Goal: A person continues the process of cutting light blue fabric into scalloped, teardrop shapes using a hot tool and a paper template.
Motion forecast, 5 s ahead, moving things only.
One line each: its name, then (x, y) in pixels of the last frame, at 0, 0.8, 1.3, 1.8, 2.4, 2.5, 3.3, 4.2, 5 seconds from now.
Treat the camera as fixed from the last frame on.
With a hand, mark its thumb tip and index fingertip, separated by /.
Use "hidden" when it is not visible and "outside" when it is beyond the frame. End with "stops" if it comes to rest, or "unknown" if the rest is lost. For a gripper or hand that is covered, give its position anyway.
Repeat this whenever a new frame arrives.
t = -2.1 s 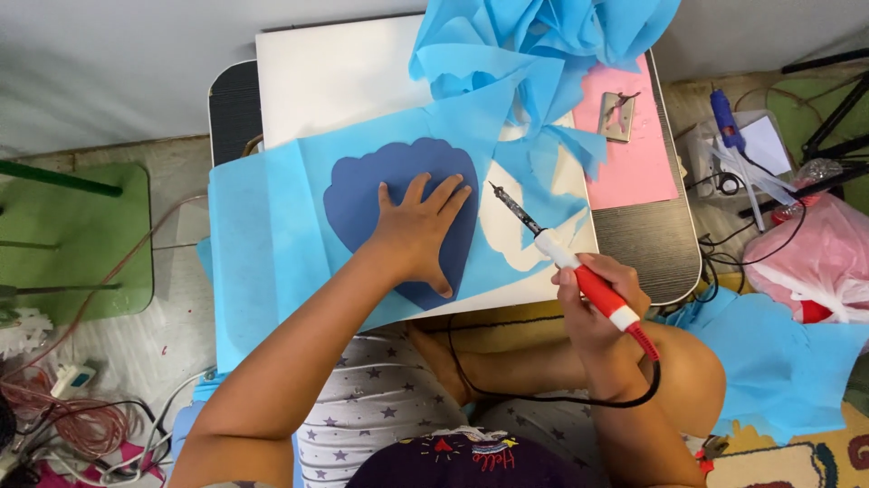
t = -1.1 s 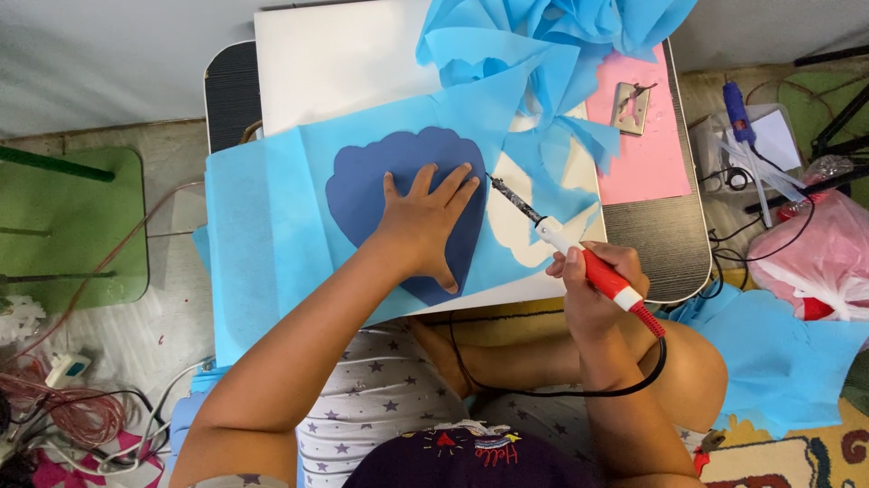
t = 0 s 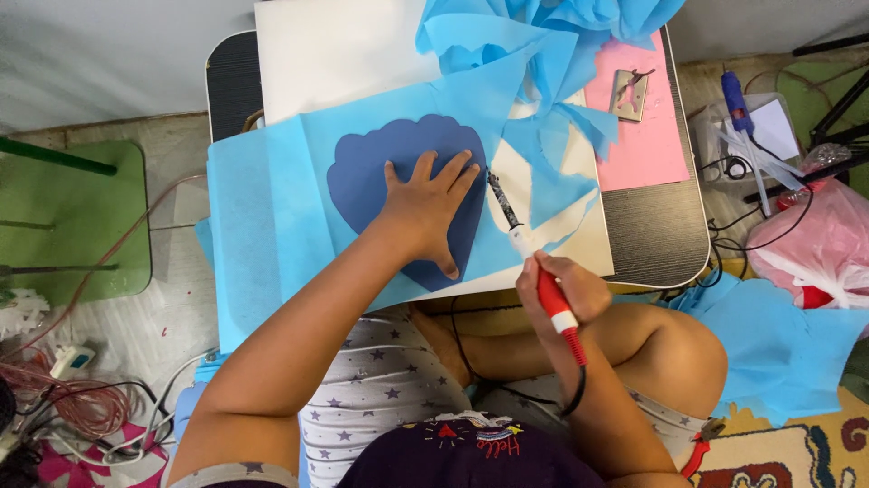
red and white soldering iron: (534, 260) (516, 276) (513, 284) (515, 295) (518, 308) (519, 309) (520, 322) (524, 338) (522, 360)
right hand: (528, 254)/(538, 261) (507, 274)/(516, 278) (506, 284)/(514, 288) (512, 295)/(517, 300) (513, 306)/(518, 311) (513, 307)/(518, 311) (517, 316)/(521, 322) (524, 331)/(525, 338) (521, 354)/(526, 361)

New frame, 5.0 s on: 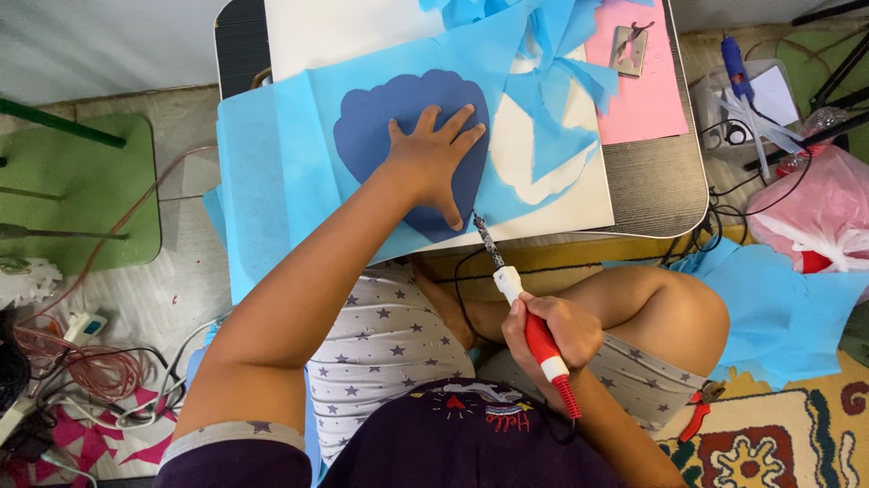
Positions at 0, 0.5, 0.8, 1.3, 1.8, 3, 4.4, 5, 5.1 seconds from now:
red and white soldering iron: (520, 305) (521, 317) (520, 321) (520, 324) (525, 327) outside outside (586, 27) (588, 34)
left hand: (459, 228)/(480, 132) (458, 228)/(478, 133) (458, 229)/(479, 132) (457, 230)/(479, 132) (457, 230)/(478, 131) (469, 206)/(463, 116) (475, 210)/(470, 116) stops
right hand: (519, 298)/(524, 306) (521, 312)/(525, 320) (519, 316)/(525, 326) (521, 319)/(524, 330) (525, 317)/(532, 325) outside outside (576, 19)/(580, 20) (578, 28)/(584, 27)

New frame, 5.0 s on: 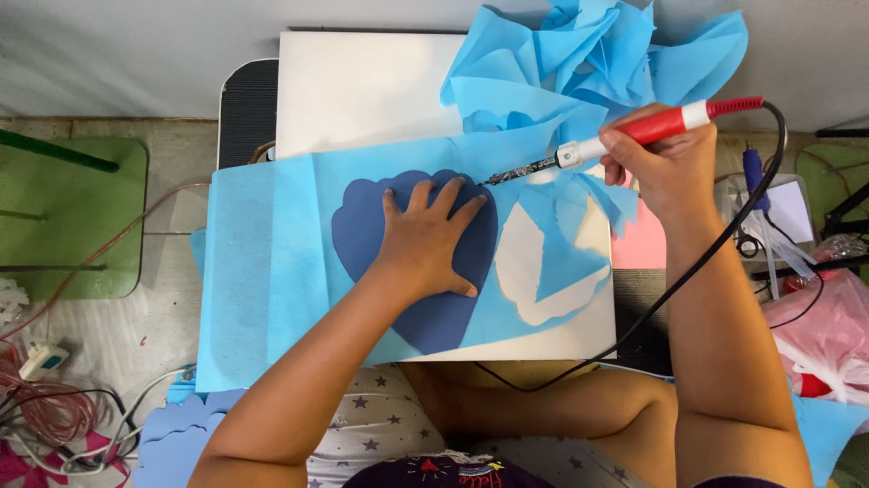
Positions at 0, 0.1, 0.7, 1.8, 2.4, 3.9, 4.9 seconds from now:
red and white soldering iron: (612, 142) (614, 150) (620, 176) (601, 249) (580, 294) (549, 80) (505, 64)
left hand: (473, 296)/(480, 198) (473, 297)/(480, 197) (474, 296)/(482, 198) (465, 295)/(478, 206) (462, 295)/(476, 207) (485, 291)/(465, 183) (485, 292)/(465, 181)
right hand: (602, 133)/(607, 134) (603, 141)/(610, 142) (614, 164)/(629, 177) (597, 233)/(609, 253) (578, 278)/(590, 295) (532, 83)/(539, 80) (492, 69)/(500, 66)

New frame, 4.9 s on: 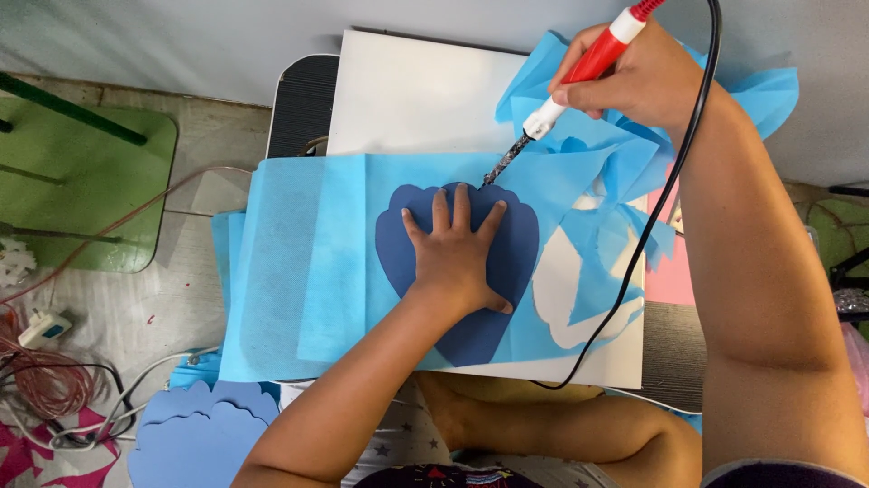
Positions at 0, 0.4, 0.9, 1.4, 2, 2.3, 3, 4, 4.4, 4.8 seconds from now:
red and white soldering iron: (565, 95) (568, 91) (565, 99) (583, 108) (612, 129) (613, 130) (625, 171) (632, 196) (633, 156) (636, 161)
right hand: (552, 98)/(559, 96) (557, 94)/(564, 93) (552, 107)/(561, 101) (575, 114)/(578, 103) (599, 128)/(603, 125) (602, 131)/(604, 123) (617, 166)/(622, 170) (628, 188)/(631, 197) (617, 152)/(638, 160) (621, 155)/(641, 162)

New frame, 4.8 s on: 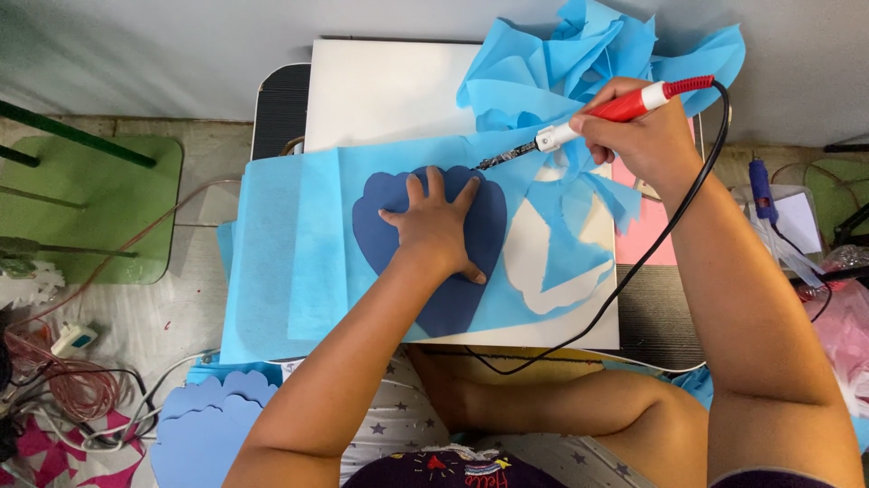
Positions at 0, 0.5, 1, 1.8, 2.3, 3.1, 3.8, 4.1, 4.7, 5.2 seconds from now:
red and white soldering iron: (584, 126) (594, 132) (598, 181) (594, 92) (508, 50) (492, 56) (502, 57) (512, 56) (550, 94) (569, 108)
left hand: (484, 287)/(477, 177) (484, 287)/(477, 178) (476, 285)/(474, 183) (497, 277)/(461, 173) (507, 274)/(452, 175) (510, 273)/(455, 175) (506, 273)/(452, 171) (505, 272)/(451, 169) (498, 269)/(453, 169) (498, 269)/(456, 169)
right hand: (571, 122)/(588, 126) (582, 127)/(597, 131) (595, 173)/(601, 176) (579, 88)/(594, 89) (497, 55)/(504, 47) (482, 59)/(488, 55) (494, 57)/(501, 58) (504, 53)/(512, 56) (546, 95)/(544, 89) (559, 111)/(562, 105)

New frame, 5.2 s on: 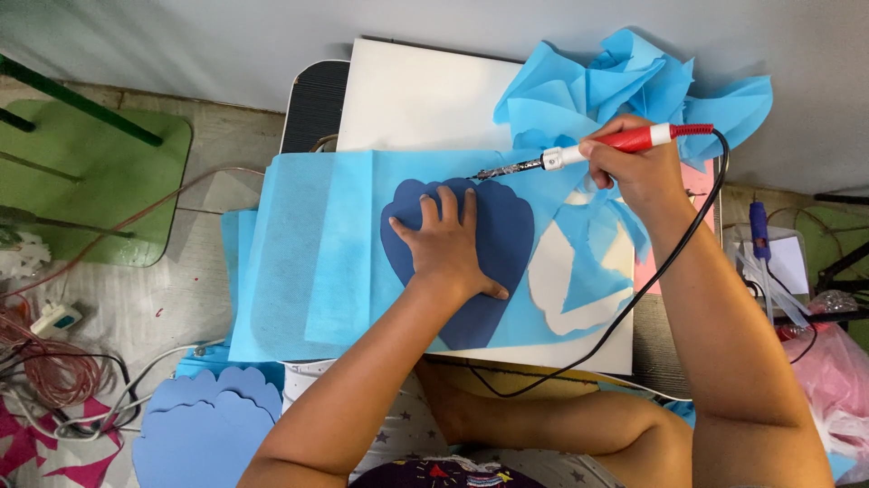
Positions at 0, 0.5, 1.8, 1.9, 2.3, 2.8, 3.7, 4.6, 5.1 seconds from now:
red and white soldering iron: (588, 150) (590, 186) (568, 147) (571, 148) (563, 144) (547, 89) (494, 87) (516, 88) (536, 107)
right hand: (579, 153)/(582, 147) (586, 184)/(587, 184) (554, 138)/(571, 147) (557, 139)/(575, 149) (549, 136)/(565, 145) (537, 87)/(548, 91) (482, 89)/(488, 90) (506, 83)/(520, 89) (527, 97)/(541, 106)

